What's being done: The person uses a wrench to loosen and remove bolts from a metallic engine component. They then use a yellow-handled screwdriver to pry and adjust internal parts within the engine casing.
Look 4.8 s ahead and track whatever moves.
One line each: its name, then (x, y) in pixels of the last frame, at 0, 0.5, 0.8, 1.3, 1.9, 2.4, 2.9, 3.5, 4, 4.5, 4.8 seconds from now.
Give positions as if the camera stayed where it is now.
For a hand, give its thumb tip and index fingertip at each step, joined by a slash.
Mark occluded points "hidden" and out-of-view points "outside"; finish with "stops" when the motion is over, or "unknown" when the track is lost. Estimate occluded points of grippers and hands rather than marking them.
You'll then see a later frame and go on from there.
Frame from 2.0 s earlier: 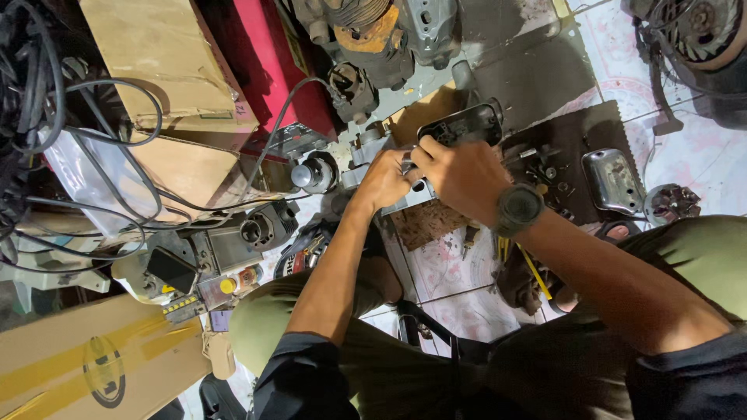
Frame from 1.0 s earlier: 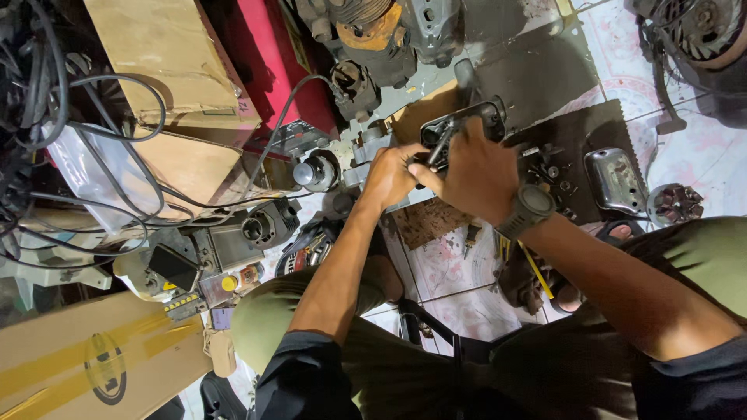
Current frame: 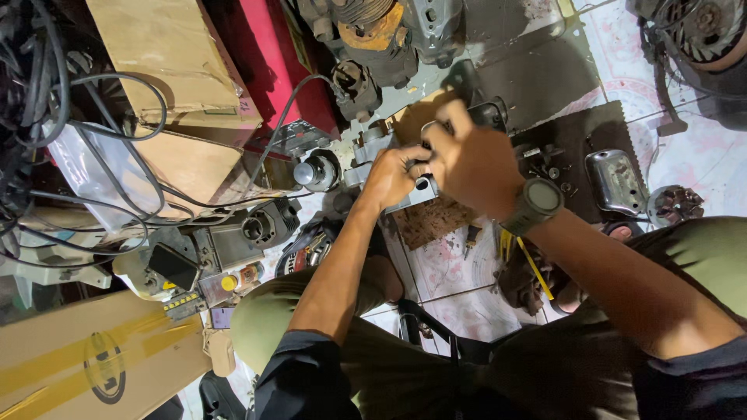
metal T-handle socket wrench: (427, 145) (416, 155) (420, 152) (424, 155) (415, 161) (426, 149) (417, 163) (418, 157) (433, 160) (434, 154) (429, 150)
left hand: (427, 168)/(435, 161) (427, 167)/(424, 165) (423, 169)/(423, 165) (423, 175)/(432, 173) (423, 176)/(426, 173) (426, 168)/(432, 163) (420, 161)/(418, 167) (432, 169)/(422, 163) (430, 171)/(428, 160) (431, 168)/(435, 158) (435, 160)/(441, 152)
right hand: (430, 150)/(436, 145) (440, 161)/(430, 151) (434, 155)/(414, 152) (439, 169)/(434, 180) (430, 162)/(418, 155) (428, 156)/(430, 135) (412, 162)/(468, 170) (436, 168)/(433, 152) (470, 142)/(457, 105) (463, 133)/(448, 111) (501, 111)/(491, 92)

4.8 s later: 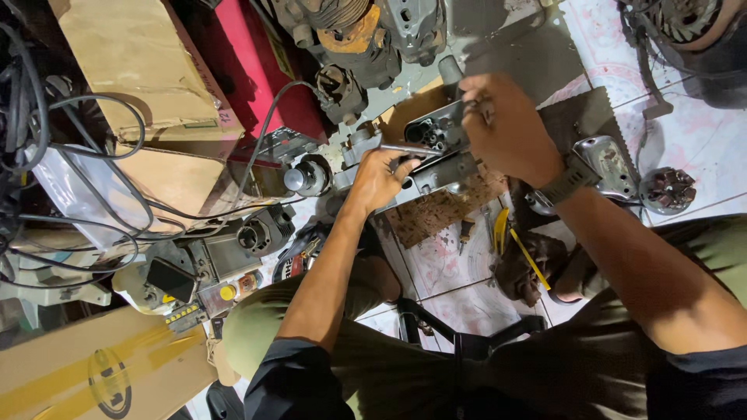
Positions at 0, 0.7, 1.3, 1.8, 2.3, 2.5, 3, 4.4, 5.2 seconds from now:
metal T-handle socket wrench: (411, 150) (428, 135) (438, 117) (444, 112) (439, 113) (435, 104) (430, 103) (450, 118) (436, 120)
left hand: (417, 160)/(423, 152) (433, 151)/(438, 142) (444, 132)/(448, 121) (447, 129)/(455, 118) (444, 146)/(439, 106) (451, 201)/(415, 118) (438, 204)/(422, 126) (432, 137)/(446, 127) (432, 140)/(436, 130)
right hand: (475, 108)/(464, 89) (466, 126)/(449, 94) (462, 115)/(454, 111) (457, 123)/(455, 119) (438, 128)/(443, 104) (439, 126)/(444, 113) (427, 113)/(442, 109) (441, 127)/(462, 84) (434, 127)/(436, 119)

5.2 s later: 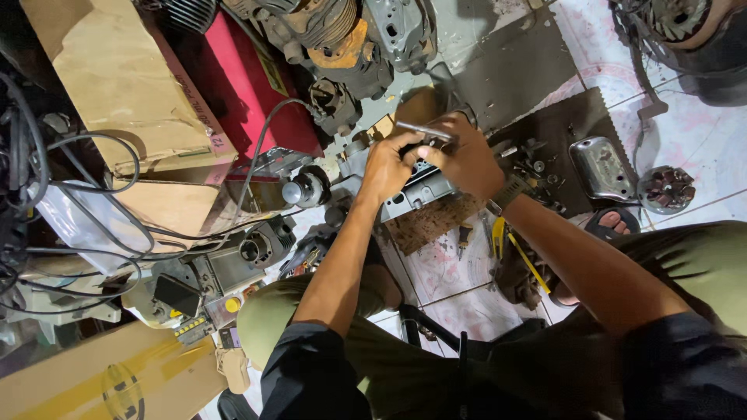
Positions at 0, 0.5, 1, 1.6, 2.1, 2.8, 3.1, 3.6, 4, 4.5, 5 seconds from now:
metal T-handle socket wrench: (425, 134) (430, 134) (438, 131) (428, 131) (436, 129) (477, 92) (499, 87) (508, 90) (507, 91) (471, 119) (413, 159)
left hand: (422, 154)/(425, 143) (423, 160)/(428, 146) (415, 163)/(427, 146) (409, 159)/(421, 146) (415, 160)/(415, 159) (426, 151)/(440, 141) (426, 157)/(432, 161) (447, 135)/(442, 139) (455, 134)/(456, 135) (386, 160)/(392, 144) (383, 179)/(390, 161)
right hand: (422, 142)/(424, 134) (426, 144)/(427, 135) (427, 139)/(431, 136) (427, 139)/(424, 132) (434, 137)/(427, 136) (484, 95)/(469, 90) (498, 93)/(480, 95) (507, 97)/(492, 89) (508, 100)/(494, 89) (468, 128)/(456, 120) (414, 170)/(407, 166)

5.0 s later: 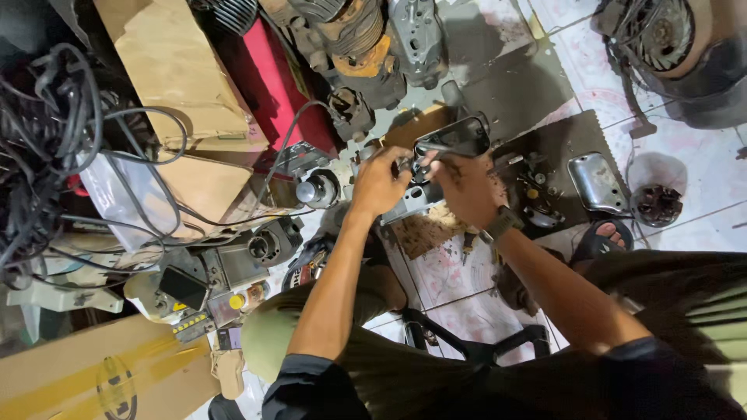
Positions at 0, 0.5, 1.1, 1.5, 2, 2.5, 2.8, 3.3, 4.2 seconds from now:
metal T-handle socket wrench: (435, 152) (432, 153) (428, 163) stops
right hand: (436, 161)/(428, 159) (429, 156)/(426, 170) (424, 165)/(430, 165) stops

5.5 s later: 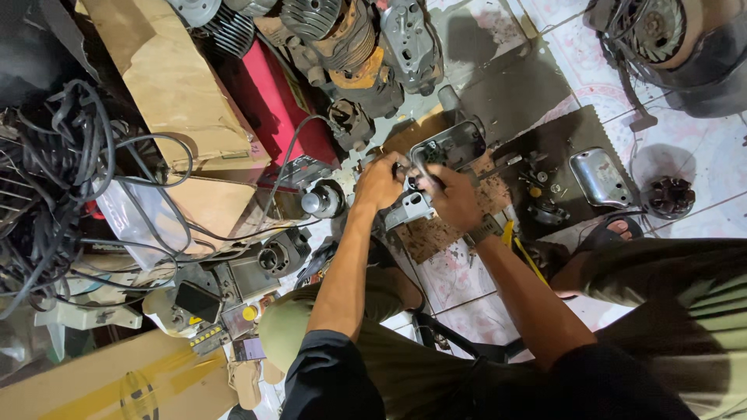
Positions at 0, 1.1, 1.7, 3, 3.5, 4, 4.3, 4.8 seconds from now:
metal T-handle socket wrench: (423, 173) (425, 172) (420, 171) (424, 171) (429, 172) (422, 173) (431, 157) (461, 120)
left hand: (401, 174)/(407, 168) (400, 174)/(406, 165) (400, 173)/(404, 168) (402, 174)/(410, 167) (401, 173)/(408, 166) (402, 173)/(408, 168) (404, 172)/(410, 167) (415, 184)/(412, 180)
right hand: (423, 176)/(420, 173) (423, 177)/(429, 175) (419, 182)/(417, 170) (417, 177)/(422, 168) (418, 175)/(423, 173) (419, 171)/(420, 167) (423, 164)/(422, 173) (466, 127)/(455, 130)

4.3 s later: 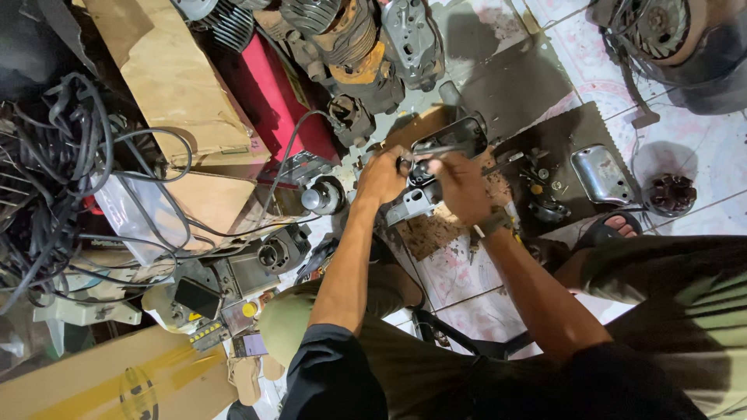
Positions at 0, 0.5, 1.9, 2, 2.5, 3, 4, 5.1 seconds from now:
metal T-handle socket wrench: (432, 153) (462, 116) (478, 128) (478, 129) (517, 133) (590, 142) (663, 115) (458, 132)
left hand: (404, 168)/(411, 163) (416, 180)/(412, 176) (409, 181)/(406, 178) (414, 183)/(410, 176) (508, 160)/(510, 157) (550, 166)/(540, 177) (520, 167)/(509, 173) (412, 184)/(414, 167)
right hand: (424, 160)/(423, 169) (468, 122)/(456, 125) (479, 141)/(479, 144) (479, 142)/(478, 147) (517, 152)/(519, 144) (587, 154)/(593, 158) (654, 129)/(651, 132) (464, 155)/(470, 146)

